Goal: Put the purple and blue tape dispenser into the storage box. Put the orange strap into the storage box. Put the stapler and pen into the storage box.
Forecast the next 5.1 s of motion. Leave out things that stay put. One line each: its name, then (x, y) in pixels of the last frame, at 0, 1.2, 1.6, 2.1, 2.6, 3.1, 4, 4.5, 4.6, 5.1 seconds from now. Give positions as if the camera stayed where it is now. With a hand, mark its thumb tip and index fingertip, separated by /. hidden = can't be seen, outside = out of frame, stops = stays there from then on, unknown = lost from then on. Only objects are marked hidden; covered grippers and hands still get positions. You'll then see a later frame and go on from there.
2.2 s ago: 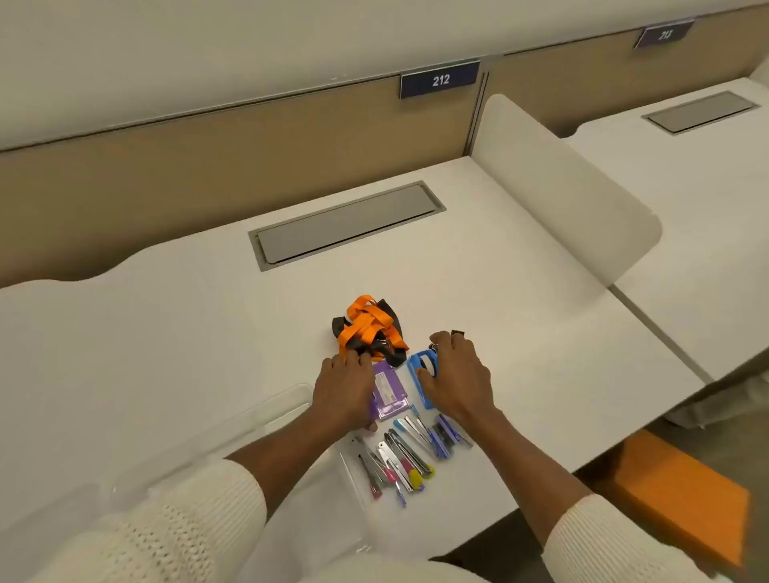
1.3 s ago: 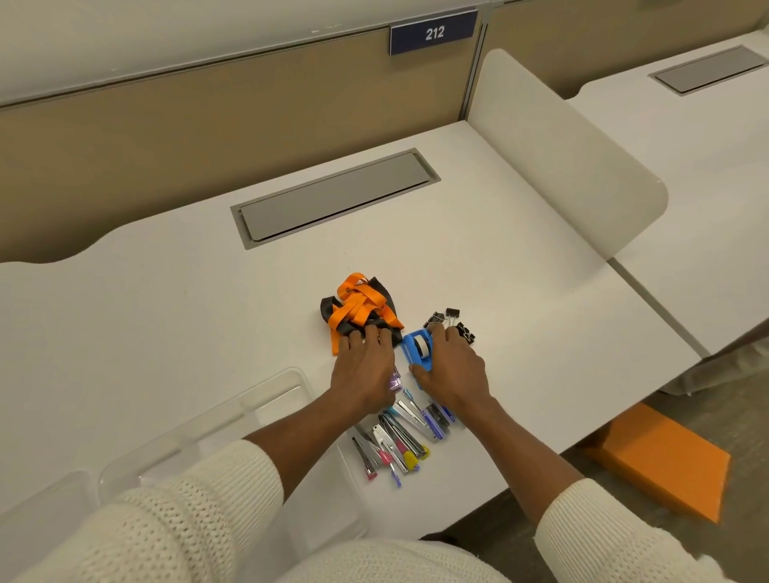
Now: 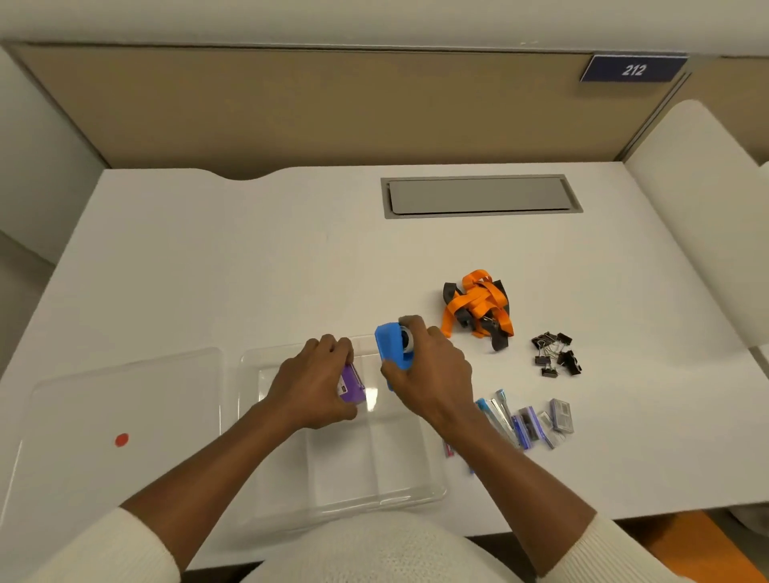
blue tape dispenser: (393, 349) (391, 372) stops
orange and black straps: (478, 308) (478, 308) (480, 303) (475, 310) (447, 290) (313, 312) (280, 380) stops
left hand: (359, 414)/(352, 361) (386, 363)/(372, 350) (449, 320)/(455, 268) (477, 315)/(471, 298) (447, 294)/(440, 266) (281, 327)/(300, 291) (273, 398)/(269, 394) (268, 400)/(267, 401) (266, 400)/(271, 397) (265, 401)/(272, 395)
right hand: (387, 358)/(404, 323) (412, 334)/(422, 318) (479, 336)/(516, 288) (468, 326)/(483, 298) (436, 295)/(451, 275) (302, 326)/(316, 298) (284, 395)/(281, 386) (304, 399)/(290, 396) (292, 403)/(287, 395) (312, 407)/(297, 396)

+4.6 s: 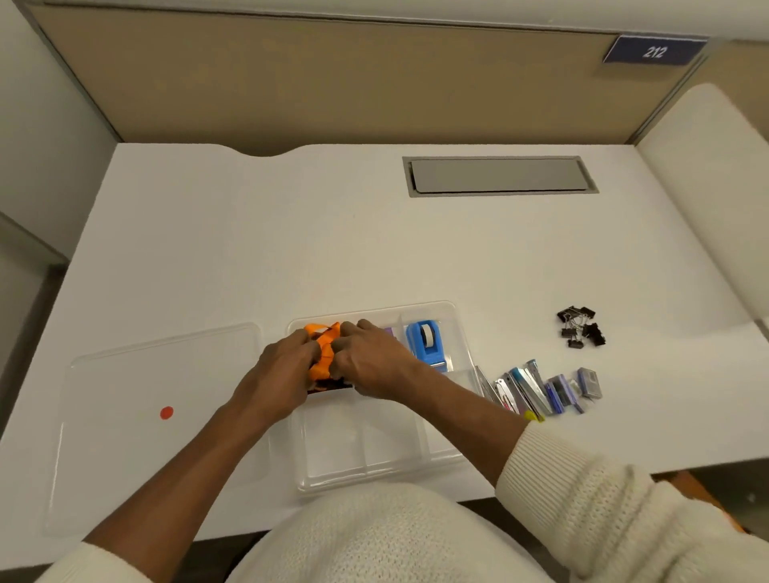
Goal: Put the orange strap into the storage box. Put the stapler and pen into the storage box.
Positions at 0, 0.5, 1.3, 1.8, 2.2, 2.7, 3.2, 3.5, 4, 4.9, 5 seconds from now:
pink and lilac staplers: (495, 389) (495, 389) (507, 410) (505, 399) (509, 391) (534, 372) (528, 412) (552, 396) (413, 399) (415, 410) (425, 410)
yellow and blue staplers: (525, 389) (525, 389) (525, 389) (526, 366) (521, 338) (528, 324) (571, 323) (595, 323) (525, 372) (439, 402) (454, 419)
left hand: (313, 371)/(319, 367) (312, 371)/(320, 365) (502, 392)/(507, 370) (494, 383)/(498, 364) (502, 390)/(508, 361) (536, 366)/(533, 359) (524, 396)/(543, 389) (532, 388)/(545, 379) (431, 402)/(429, 399) (438, 410)/(433, 409) (446, 413)/(437, 411)
right hand: (341, 372)/(334, 365) (363, 375)/(349, 364) (542, 405)/(559, 361) (528, 380)/(538, 340) (516, 353)/(535, 321) (521, 338)/(534, 316) (565, 320)/(557, 307) (590, 318)/(580, 304) (516, 371)/(508, 348) (437, 412)/(441, 383) (466, 405)/(465, 391)

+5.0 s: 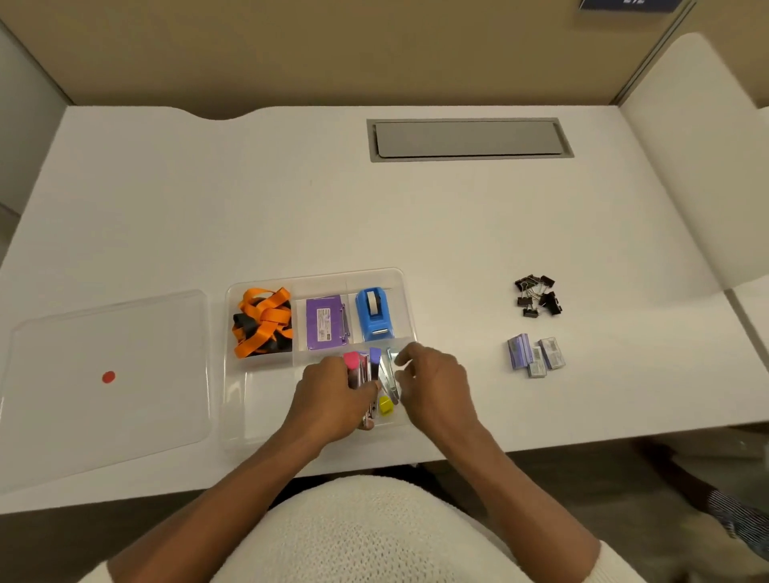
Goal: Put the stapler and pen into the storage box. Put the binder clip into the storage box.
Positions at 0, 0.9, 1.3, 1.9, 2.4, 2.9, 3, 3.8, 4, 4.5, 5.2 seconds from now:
pink and lilac staplers: (363, 376) (400, 359) (400, 360) (400, 366) (405, 373) stops
yellow and blue staplers: (388, 385) hidden hidden hidden (373, 393) stops
small staple boxes: (535, 355) (526, 347) (518, 347) (509, 353) (497, 339) (331, 393) (330, 399) (326, 401) (326, 402) (329, 398) (344, 407)
left hand: (378, 379)/(369, 377) (413, 383)/(388, 354) (415, 381)/(387, 365) (408, 372)/(381, 353) (407, 353)/(385, 357) (307, 400)/(291, 397) (306, 405)/(293, 402) (304, 404)/(292, 404) (305, 405)/(292, 402) (303, 406)/(290, 401) (379, 339)/(344, 325)
right hand: (401, 371)/(403, 358) (506, 345)/(551, 331) (502, 350)/(531, 342) (494, 356)/(510, 348) (480, 332)/(492, 329) (312, 414)/(317, 380) (316, 419)/(312, 384) (334, 414)/(324, 396) (334, 413)/(328, 380) (332, 393)/(334, 375) (470, 317)/(484, 304)

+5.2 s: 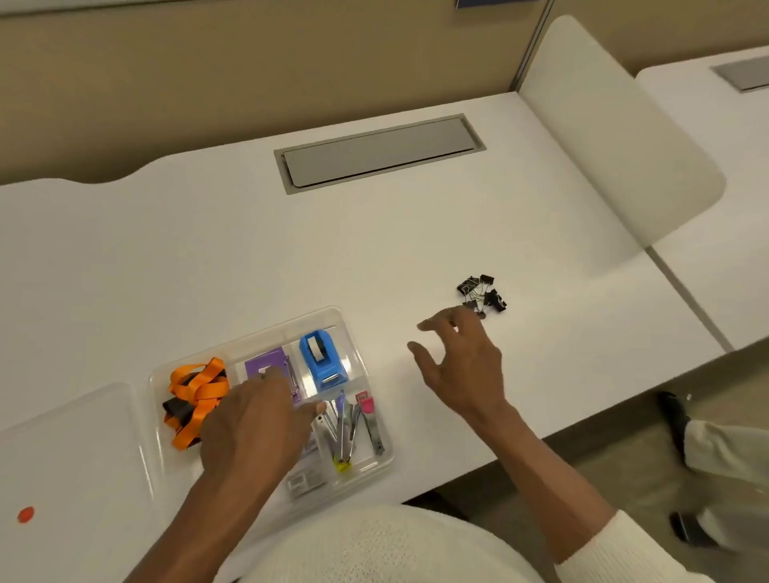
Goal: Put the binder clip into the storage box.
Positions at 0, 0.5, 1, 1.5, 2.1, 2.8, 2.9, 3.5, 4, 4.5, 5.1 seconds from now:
black binder clips: (472, 287) (472, 287) (474, 292) (472, 294) (474, 301) (452, 291) (453, 292) (440, 294) (335, 340) (171, 502) (168, 512)
black binder clips: (493, 301) (493, 301) (490, 302) (494, 306) (495, 307) (511, 302) (510, 302) (502, 296) (470, 316) (308, 384) (190, 466)
left hand: (325, 395)/(285, 387) (442, 314)/(436, 296) (466, 297)/(502, 273) (469, 299)/(476, 279) (461, 295)/(468, 286) (453, 295)/(452, 288) (453, 294)/(451, 288) (435, 296)/(438, 288) (332, 340)/(336, 327) (187, 484)/(185, 473) (197, 490)/(189, 477)
right hand: (415, 344)/(427, 326) (461, 303)/(511, 288) (478, 305)/(492, 294) (484, 309)/(486, 305) (485, 311)/(485, 307) (510, 300)/(511, 294) (510, 303)/(509, 297) (471, 305)/(494, 304) (462, 312)/(462, 309) (301, 387)/(298, 385) (190, 476)/(197, 465)

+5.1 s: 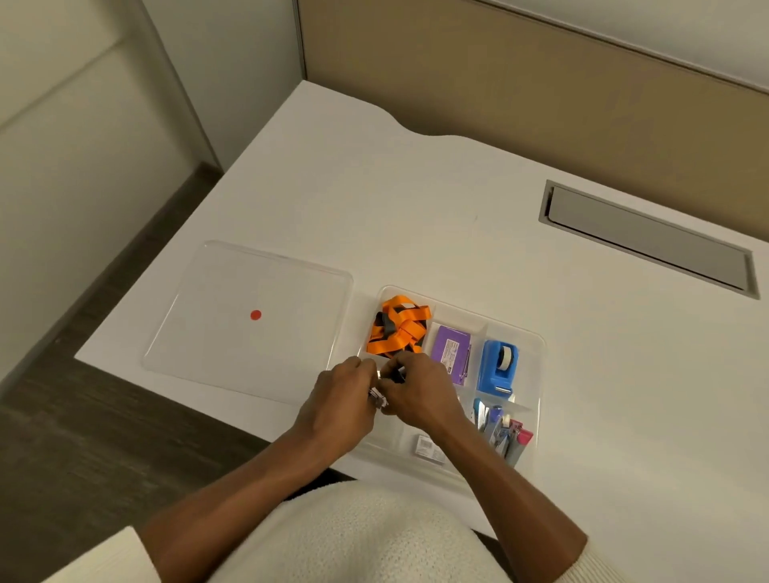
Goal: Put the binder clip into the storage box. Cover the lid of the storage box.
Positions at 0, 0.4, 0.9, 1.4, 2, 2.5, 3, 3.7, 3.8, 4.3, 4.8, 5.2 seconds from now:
black binder clips: (376, 393) (372, 393) (379, 413) stops
black binder clips: (395, 374) (388, 378) (376, 385) (376, 396) (379, 388) (385, 395) (392, 403) stops
clear lid with red dot: (256, 315) (256, 315) (256, 315) (256, 315) (256, 315) (256, 315) (256, 314) (243, 308) (243, 298) (393, 339) (447, 384) (440, 377)
left hand: (374, 391)/(375, 378) (369, 401)/(370, 380) (345, 393)/(333, 396) (343, 393)/(324, 397) (343, 394)/(320, 400) (270, 343)/(247, 352) (218, 305)/(183, 296) (214, 282)/(154, 267) (210, 274)/(144, 259) (349, 321)/(299, 294) (411, 377)/(370, 348) (401, 370)/(365, 320)
right hand: (379, 378)/(383, 374) (377, 386)/(382, 366) (384, 426)/(365, 407) (388, 430)/(383, 406) (382, 425)/(379, 396) (330, 365)/(328, 346) (276, 376)/(321, 328) (250, 322)/(306, 299) (251, 316)/(310, 290) (428, 363)/(477, 338) (500, 427)/(535, 402) (484, 430)/(523, 400)

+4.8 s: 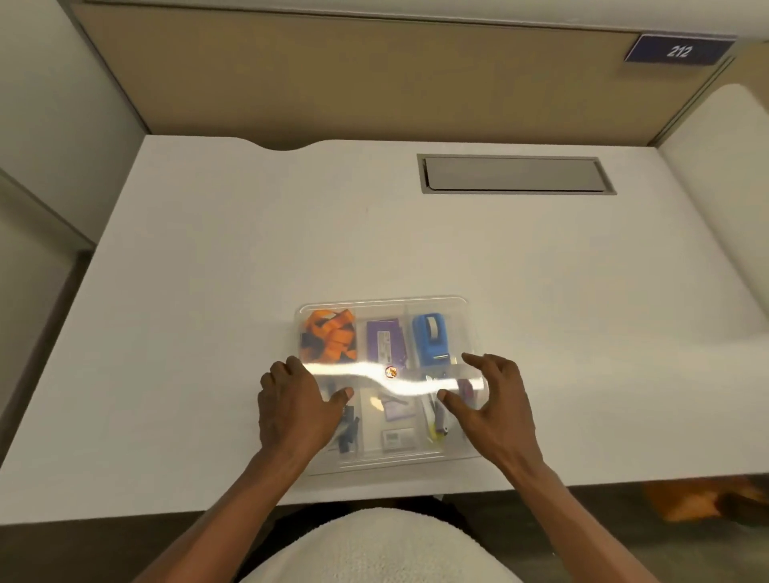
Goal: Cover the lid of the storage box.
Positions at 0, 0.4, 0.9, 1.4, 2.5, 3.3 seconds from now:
left hand: (350, 383)/(302, 372) (340, 380)/(288, 348) (352, 387)/(307, 341) (355, 389)/(306, 346) (373, 385)/(315, 308) (372, 383)/(315, 310)
right hand: (442, 393)/(465, 356) (432, 401)/(457, 359) (411, 395)/(449, 334) (413, 388)/(446, 334) (414, 367)/(450, 305) (407, 407)/(447, 337)

